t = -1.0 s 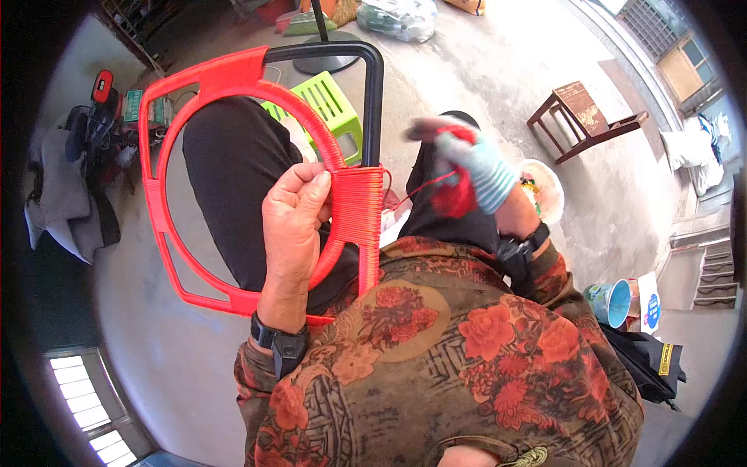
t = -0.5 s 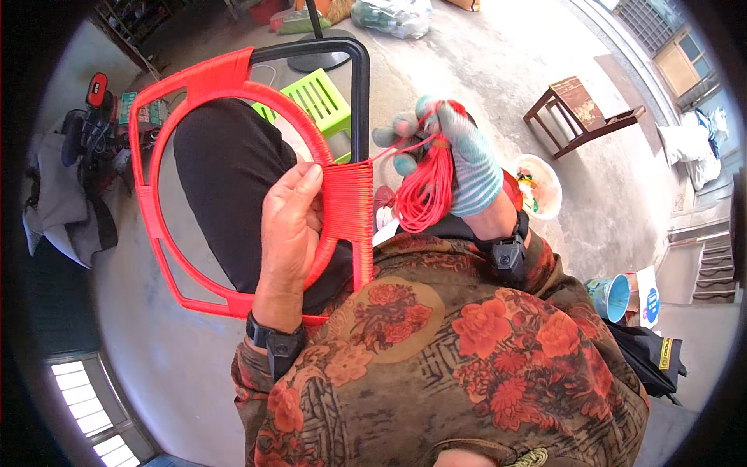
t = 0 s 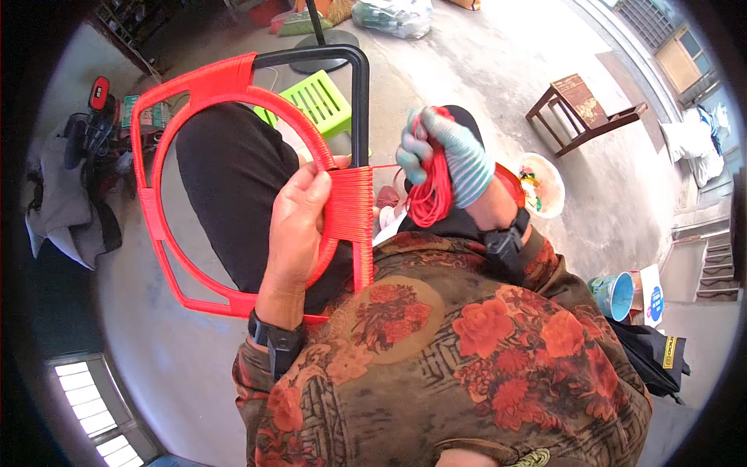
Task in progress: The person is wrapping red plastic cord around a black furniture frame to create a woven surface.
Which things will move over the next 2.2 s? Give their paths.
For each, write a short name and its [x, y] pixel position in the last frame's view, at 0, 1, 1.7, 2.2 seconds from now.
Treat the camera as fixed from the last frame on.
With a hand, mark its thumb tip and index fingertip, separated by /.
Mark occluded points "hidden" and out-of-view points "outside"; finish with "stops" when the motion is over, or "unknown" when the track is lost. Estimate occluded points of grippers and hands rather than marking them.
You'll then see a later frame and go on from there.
bundle of red plastic cord: [432, 177] [279, 151] [421, 116] [387, 77]
left hand: [321, 173]/[342, 161] [310, 174]/[309, 153] [314, 172]/[319, 161] [315, 173]/[317, 159]
right hand: [436, 105]/[423, 131] [382, 142]/[370, 160] [453, 120]/[436, 126] [344, 55]/[344, 52]

